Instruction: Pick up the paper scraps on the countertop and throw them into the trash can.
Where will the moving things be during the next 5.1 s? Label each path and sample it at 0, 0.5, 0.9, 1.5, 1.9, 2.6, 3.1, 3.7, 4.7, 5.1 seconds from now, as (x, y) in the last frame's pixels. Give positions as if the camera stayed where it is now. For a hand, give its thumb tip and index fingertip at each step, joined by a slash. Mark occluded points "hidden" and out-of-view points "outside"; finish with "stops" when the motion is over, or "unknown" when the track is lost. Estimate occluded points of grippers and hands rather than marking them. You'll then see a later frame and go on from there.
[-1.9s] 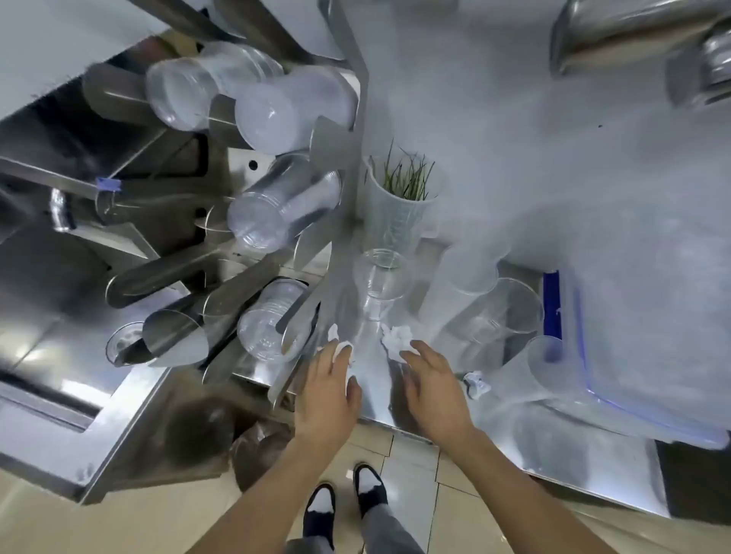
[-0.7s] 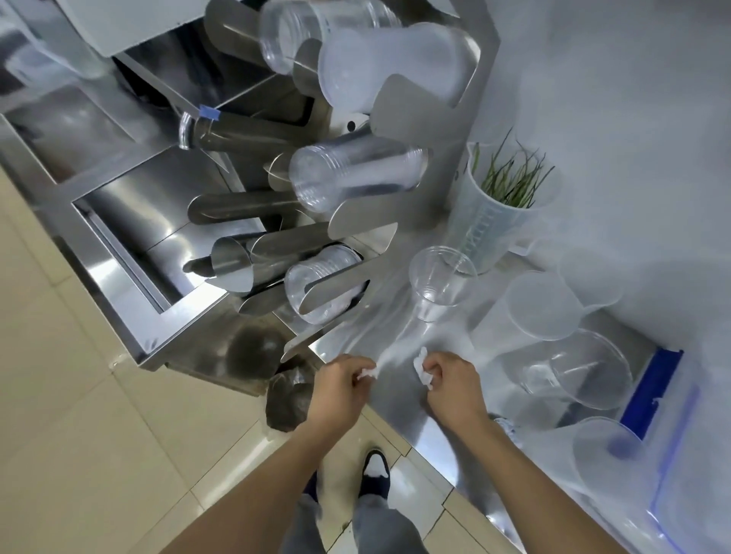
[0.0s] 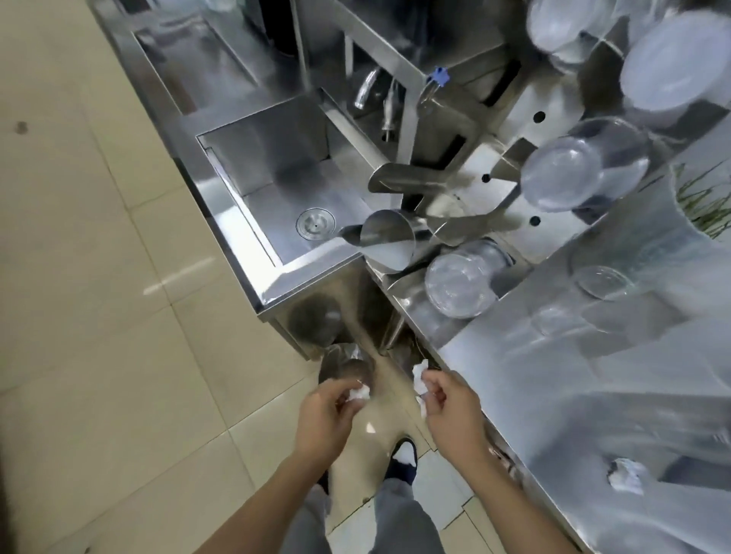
small crumpled white paper scrap: (359, 393) (297, 394) (300, 394) (431, 416) (465, 424) (409, 402) (313, 405) (317, 389) hidden hidden
long crumpled white paper scrap: (420, 383) (319, 385) (305, 398) (433, 424) (466, 432) (412, 409) (319, 410) (324, 390) hidden hidden
balled-up white paper scrap: (626, 476) (626, 476) (626, 476) (626, 476) (613, 471) (531, 414) (404, 393) (358, 380) hidden hidden
left hand: (363, 399)/(363, 386) (297, 387)/(310, 382) (307, 363)/(327, 379) (439, 379)/(443, 400) (475, 383)/(486, 402) (416, 365)/(420, 380) (316, 405)/(315, 392) (317, 391)/(315, 385) (323, 378)/(325, 365) (346, 376)/(350, 348)
right hand: (430, 396)/(419, 384) (329, 394)/(318, 385) (316, 404)/(303, 400) (500, 439)/(493, 442) (615, 481)/(613, 458) (534, 421)/(533, 406) (401, 394)/(402, 385) (356, 382)/(356, 379) (343, 377)/(352, 362) (359, 388)/(374, 351)

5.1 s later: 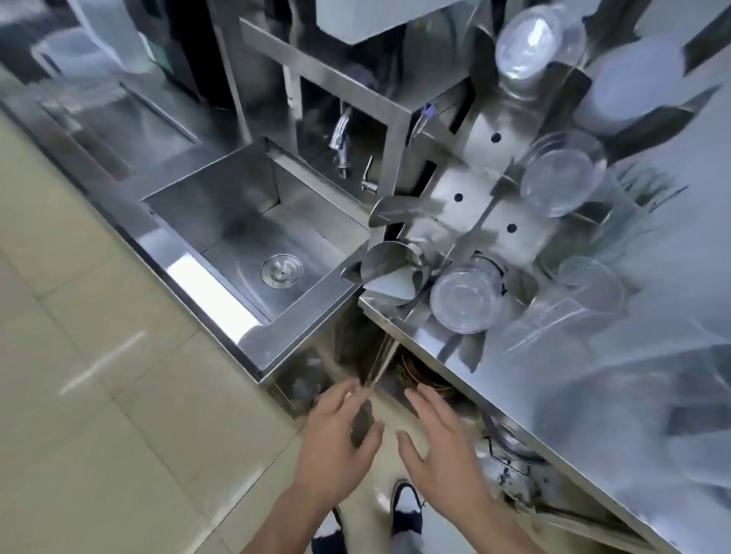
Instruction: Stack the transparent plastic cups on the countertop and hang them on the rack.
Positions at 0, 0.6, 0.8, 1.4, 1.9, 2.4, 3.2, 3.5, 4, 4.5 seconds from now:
transparent plastic cup: (583, 292) (583, 292) (583, 292) (583, 292) (590, 290) (595, 292) (655, 322) (674, 349) (696, 368) (719, 408)
transparent plastic cup: (706, 379) (706, 379) (706, 379) (706, 379) (716, 373) (725, 369) outside outside outside outside
left hand: (380, 423)/(374, 391) (563, 458)/(561, 409) (599, 424)/(594, 371) (618, 315)/(592, 265) (621, 322)/(582, 250) (636, 326)/(588, 251) (698, 368)/(680, 273) (714, 400)/(710, 300) (718, 415)/outside outside/(723, 338)
right hand: (398, 432)/(402, 388) (604, 461)/(618, 423) (660, 446)/(682, 408) outside (721, 381)/outside (730, 378)/outside outside outside outside outside

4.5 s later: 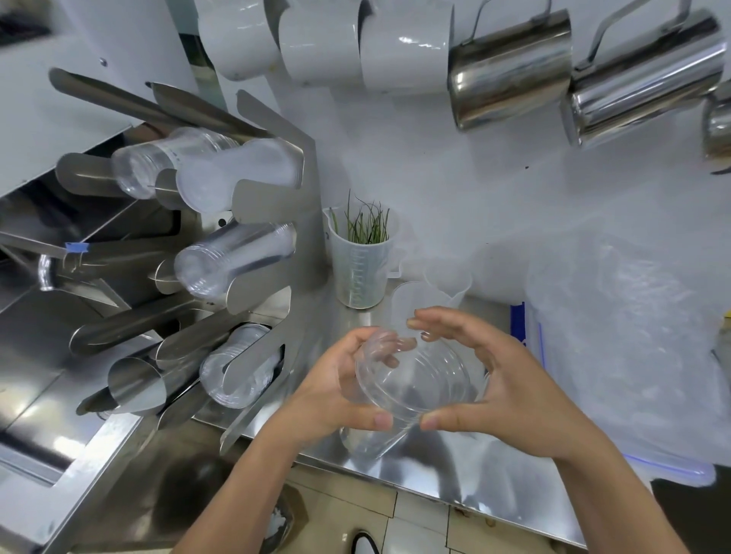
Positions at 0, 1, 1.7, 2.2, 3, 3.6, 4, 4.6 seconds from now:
transparent plastic cup: (383, 402) (383, 397) (389, 383) (397, 392) (316, 372) (182, 378) (185, 365) (180, 345)
transparent plastic cup: (405, 383) (396, 383) (392, 381) (398, 388) (325, 368) (198, 367) (197, 356) (195, 337)
left hand: (408, 410)/(385, 338) (394, 375)/(391, 337) (391, 416)/(384, 346) (398, 426)/(393, 353) (316, 418)/(315, 334) (179, 369)/(186, 314) (163, 353)/(179, 309) (160, 322)/(181, 296)
right hand: (420, 427)/(414, 317) (396, 413)/(400, 333) (382, 410)/(396, 343) (386, 420)/(403, 341) (288, 416)/(316, 308) (205, 255)/(214, 229) (206, 243)/(211, 221) (215, 240)/(214, 219)

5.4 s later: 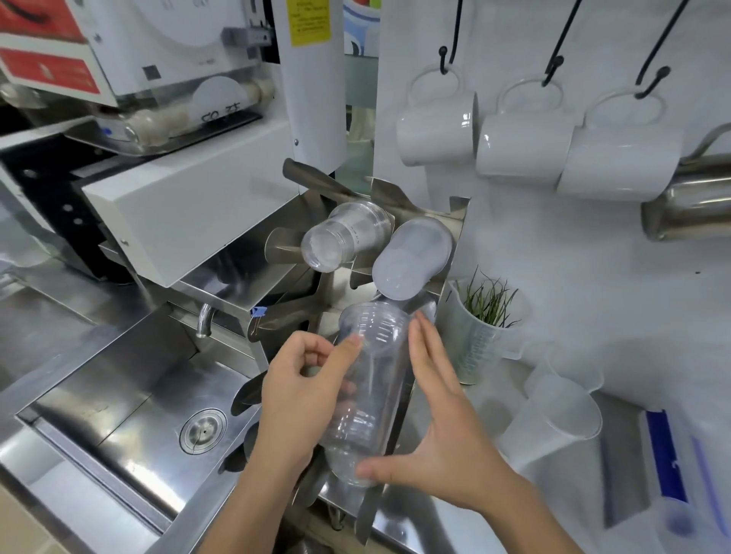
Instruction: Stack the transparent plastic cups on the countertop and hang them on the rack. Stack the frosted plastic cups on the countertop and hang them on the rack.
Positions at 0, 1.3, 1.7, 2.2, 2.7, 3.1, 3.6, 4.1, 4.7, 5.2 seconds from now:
transparent plastic cup: (365, 386) (387, 338) (387, 344) stops
transparent plastic cup: (368, 375) (390, 332) (391, 340) stops
frosted plastic cup: (551, 421) (551, 421) (551, 421) (551, 421) (551, 421) (551, 421) (555, 415) (551, 447) (546, 525) outside
frosted plastic cup: (657, 530) (657, 530) (657, 530) (657, 530) (657, 530) (657, 530) (659, 544) (713, 486) (694, 448) (653, 497)
left hand: (357, 339)/(340, 356) (360, 347)/(358, 341) (377, 356)/(364, 358) (552, 447)/(518, 350) (583, 463)/(542, 377) (586, 464)/(537, 371) (584, 454)/(543, 366) (582, 459)/(542, 398) (595, 494)/(579, 449) outside/(609, 501)
right hand: (350, 478)/(413, 313) (395, 360)/(399, 368) (404, 371)/(420, 376) (567, 457)/(618, 402) (677, 545)/outside outside/(716, 507) (654, 551)/(723, 498) outside outside outside

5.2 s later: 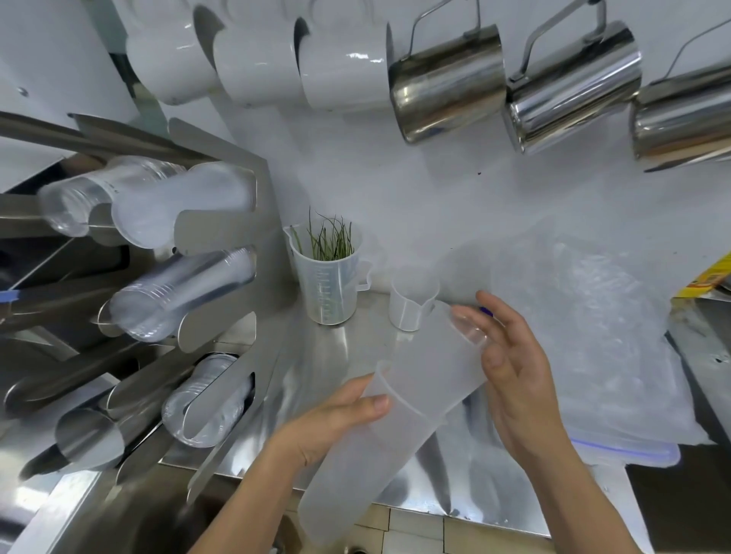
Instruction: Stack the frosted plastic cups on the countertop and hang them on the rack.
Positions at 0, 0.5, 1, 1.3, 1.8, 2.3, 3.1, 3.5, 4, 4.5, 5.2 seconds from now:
frosted plastic cup: (365, 457) (374, 454) (376, 442) (373, 444) (331, 457) (246, 433) (71, 365) (48, 354) (61, 321) (45, 297) (29, 248)
frosted plastic cup: (432, 371) (394, 416) (385, 425) (383, 426) (345, 438) (278, 411) (120, 346) (97, 335) (108, 306) (97, 283) (85, 241)
left hand: (389, 419)/(404, 386) (400, 394)/(413, 380) (421, 387)/(425, 365) (417, 388)/(414, 365) (346, 381)/(377, 371) (201, 444)/(265, 402) outside/(87, 368) outside/(69, 353) outside/(82, 335) outside/(66, 316) outside
right hand: (482, 340)/(473, 295) (430, 371)/(420, 324) (418, 385)/(418, 332) (413, 388)/(413, 335) (359, 406)/(372, 339) (263, 377)/(296, 302) (92, 239)/(114, 188) (124, 175)/(134, 182) (136, 159)/(132, 147) (142, 165)/(139, 144) (130, 210)/(111, 155)

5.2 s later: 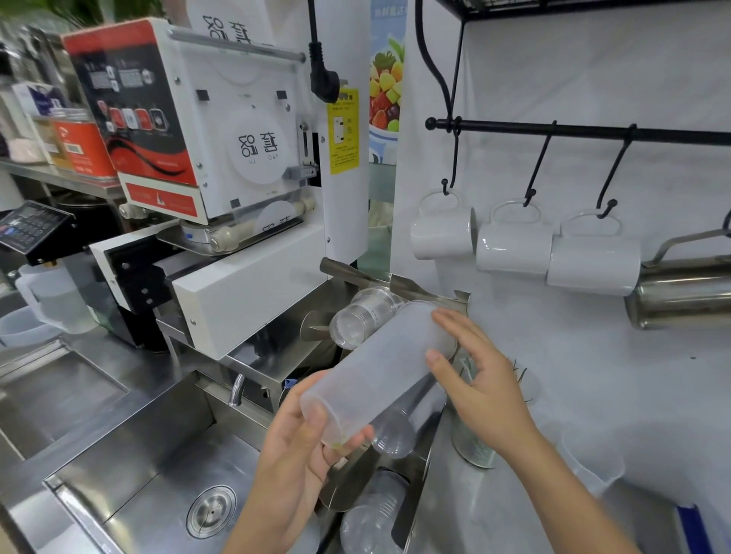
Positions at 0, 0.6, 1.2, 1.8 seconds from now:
frosted plastic cup: (375, 375) (375, 370) (389, 361) (407, 347)
frosted plastic cup: (384, 367) (384, 362) (397, 353) (413, 342)
left hand: (337, 423)/(351, 381) (334, 410)/(343, 381) (364, 393)/(360, 371) (378, 376)/(376, 360)
right hand: (428, 354)/(430, 315) (427, 346)/(429, 311) (437, 346)/(436, 315) (418, 363)/(421, 335)

